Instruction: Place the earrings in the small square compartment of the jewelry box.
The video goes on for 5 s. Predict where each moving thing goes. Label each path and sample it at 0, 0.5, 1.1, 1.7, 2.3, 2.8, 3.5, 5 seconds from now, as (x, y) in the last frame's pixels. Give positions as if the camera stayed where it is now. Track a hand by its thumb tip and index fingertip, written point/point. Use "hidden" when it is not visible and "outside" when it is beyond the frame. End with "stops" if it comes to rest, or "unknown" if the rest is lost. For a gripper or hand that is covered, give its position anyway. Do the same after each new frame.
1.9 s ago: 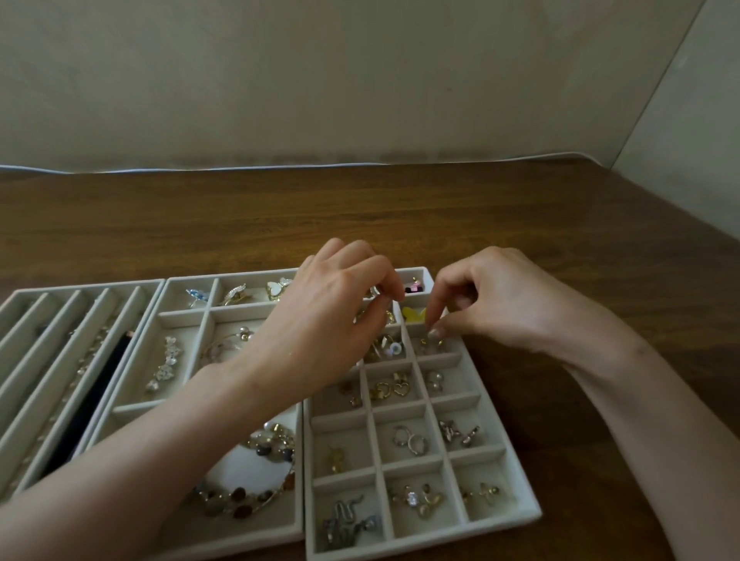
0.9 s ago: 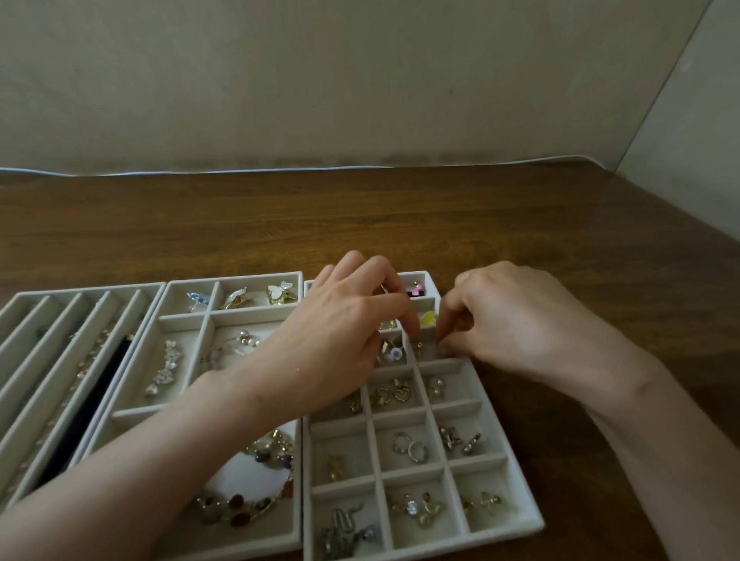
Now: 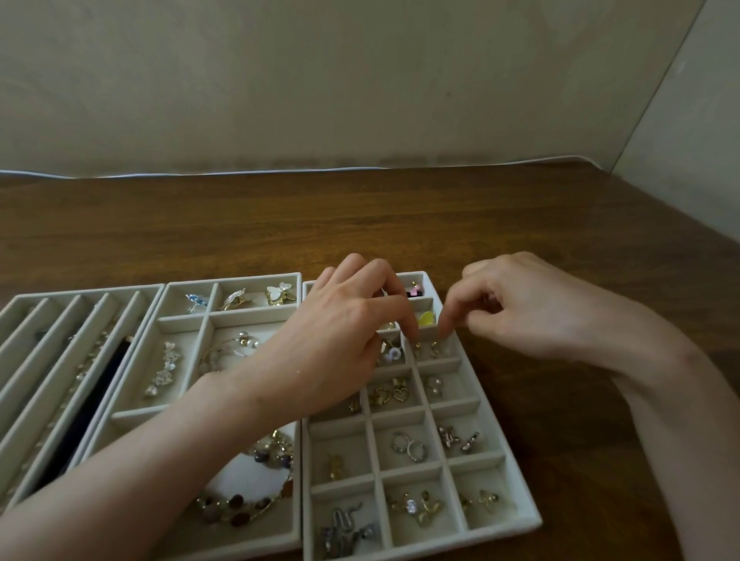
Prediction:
silver pearl earring: (434, 386) (434, 386) (434, 386) (434, 386) (434, 386) (435, 386) (451, 388) hidden
left hand: (367, 323)/(415, 333) (364, 324)/(414, 332) (364, 324)/(417, 336) (362, 330)/(418, 335) (363, 327)/(418, 338) (370, 324)/(415, 336) (369, 318)/(411, 332) (299, 326)/(339, 355)
right hand: (448, 319)/(427, 338) (447, 312)/(422, 335) (440, 314)/(423, 332) (439, 313)/(416, 326) (437, 317)/(408, 332) (440, 372)/(423, 379) (446, 373)/(412, 396) (383, 366)/(367, 370)

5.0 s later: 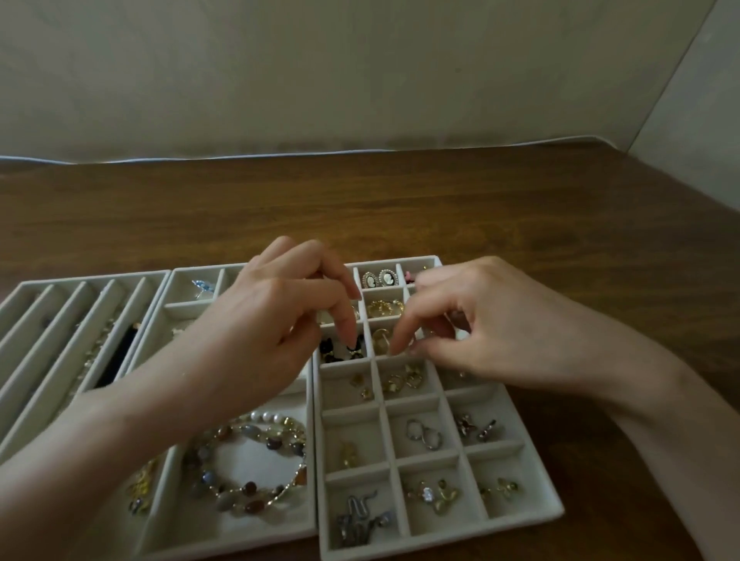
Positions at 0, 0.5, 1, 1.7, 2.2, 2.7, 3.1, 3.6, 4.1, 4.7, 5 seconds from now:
gold heart earring: (394, 383) (393, 389) (387, 333) (381, 344) (378, 327) (381, 324) (383, 331) (385, 340) (407, 375) hidden hidden
gold heart earring: (413, 377) (413, 377) (413, 377) (413, 377) (413, 377) (411, 381) (411, 370) (410, 355) (415, 281) (417, 298) (418, 298)
left hand: (309, 311)/(351, 341) (345, 323)/(372, 325) (380, 340)/(376, 320) (377, 338)/(385, 319) (380, 331)/(383, 301) (377, 331)/(380, 325) (377, 334)/(382, 322) (389, 348)/(385, 336) (416, 370)/(419, 358) (428, 390)/(432, 382) (424, 375)/(429, 371)
right hand: (396, 352)/(380, 356) (371, 385)/(371, 379) (386, 335)/(382, 330) (384, 364)/(383, 352) (392, 349)/(402, 332) (376, 373)/(388, 365) (381, 367)/(390, 364) (397, 353)/(406, 346) (417, 291)/(419, 286) (429, 312)/(411, 293) (428, 310)/(412, 294)

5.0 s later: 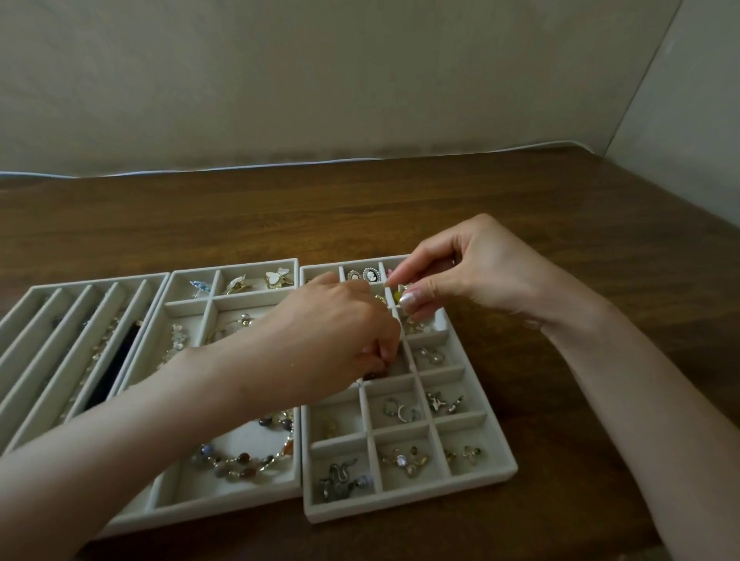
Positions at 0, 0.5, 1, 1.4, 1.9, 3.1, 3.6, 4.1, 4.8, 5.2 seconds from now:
gold heart earring: (394, 290) (395, 281) (396, 280) (396, 282) (395, 282) (394, 299) (387, 326) (381, 367) (389, 371) (383, 368)
left hand: (400, 359)/(406, 356) (408, 348)/(420, 340) (361, 360)/(392, 371) (353, 357)/(396, 369) (338, 342)/(381, 367) (339, 320)/(373, 338) (327, 319)/(350, 336) (322, 320)/(353, 337) (332, 364)/(380, 372) (333, 360)/(375, 373)
right hand: (404, 300)/(388, 287) (399, 288)/(390, 278) (398, 287)/(393, 277) (395, 288)/(391, 278) (394, 286)/(389, 278) (398, 308)/(392, 296) (388, 329)/(381, 320) (378, 367)/(370, 369) (371, 367)/(371, 358) (401, 339)/(378, 365)

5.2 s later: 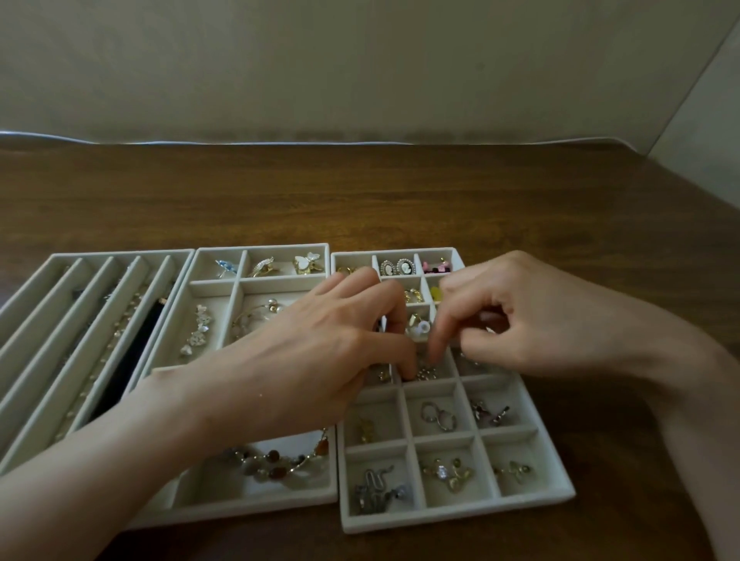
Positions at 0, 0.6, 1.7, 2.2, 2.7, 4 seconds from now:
small stud earring: hidden hidden hidden (377, 374) hidden (368, 325)
left hand: (370, 357)/(413, 373) (353, 314)/(390, 329) (373, 328)/(361, 331) (350, 316)/(340, 316) (348, 309)/(350, 308) (356, 308)/(356, 311)
right hand: (446, 341)/(420, 367) (439, 337)/(421, 368) (395, 345)/(379, 345) (353, 355)/(357, 358) (352, 360)/(368, 369) (363, 330)/(370, 329)

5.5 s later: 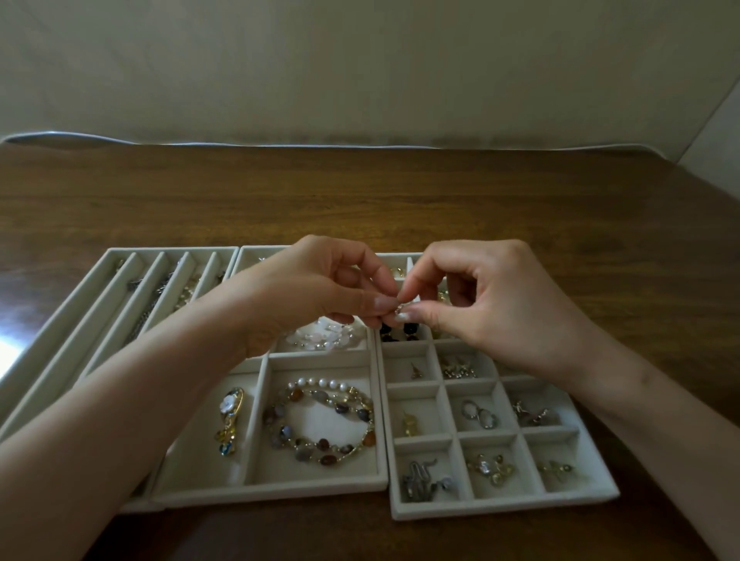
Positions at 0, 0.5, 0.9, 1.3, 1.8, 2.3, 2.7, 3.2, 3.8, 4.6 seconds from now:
small stud earring: (398, 309) (400, 358) (393, 372) stops
small stud earring: (416, 372) (416, 372) (416, 374) (415, 376) (412, 304) (414, 305) (414, 300) (415, 280) (418, 293) (415, 302)
left hand: (397, 314)/(398, 299) (381, 280)/(386, 283) (391, 273)/(394, 282) (389, 273)/(392, 280) (399, 300)/(403, 290) (415, 318)/(417, 301) (415, 308)/(414, 299) (410, 289)/(411, 294) (408, 297)/(411, 308) (415, 308)/(408, 317)
right hand: (395, 317)/(398, 307) (395, 357)/(406, 353) (394, 367)/(395, 370) (396, 374)/(402, 364) (408, 317)/(412, 311) (416, 306)/(413, 302) (427, 308)/(411, 300) (433, 290)/(414, 280) (426, 301)/(415, 286) (421, 310)/(418, 297)

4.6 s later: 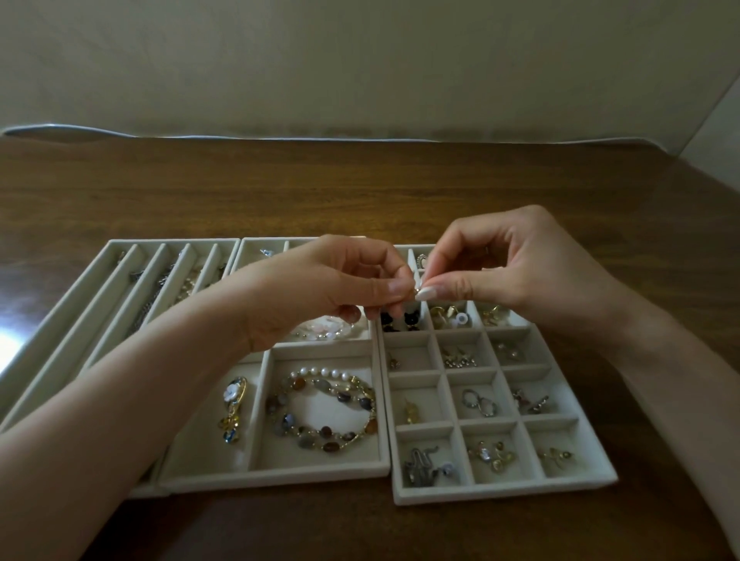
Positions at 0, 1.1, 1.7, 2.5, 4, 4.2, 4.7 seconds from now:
small stud earring: (417, 290) (408, 363) (408, 363) (408, 363) (408, 363) hidden hidden
left hand: (417, 297)/(410, 307) (401, 273)/(406, 281) (411, 293)/(412, 289) (420, 307)/(412, 283) (399, 302)/(404, 292) (425, 359)/(432, 347) (445, 389)/(456, 392)
right hand: (423, 299)/(420, 287) (417, 349)/(420, 342) (411, 359)/(416, 349) (418, 289)/(411, 287) (437, 334)/(435, 320) (448, 317)/(438, 306) (452, 304)/(437, 298)

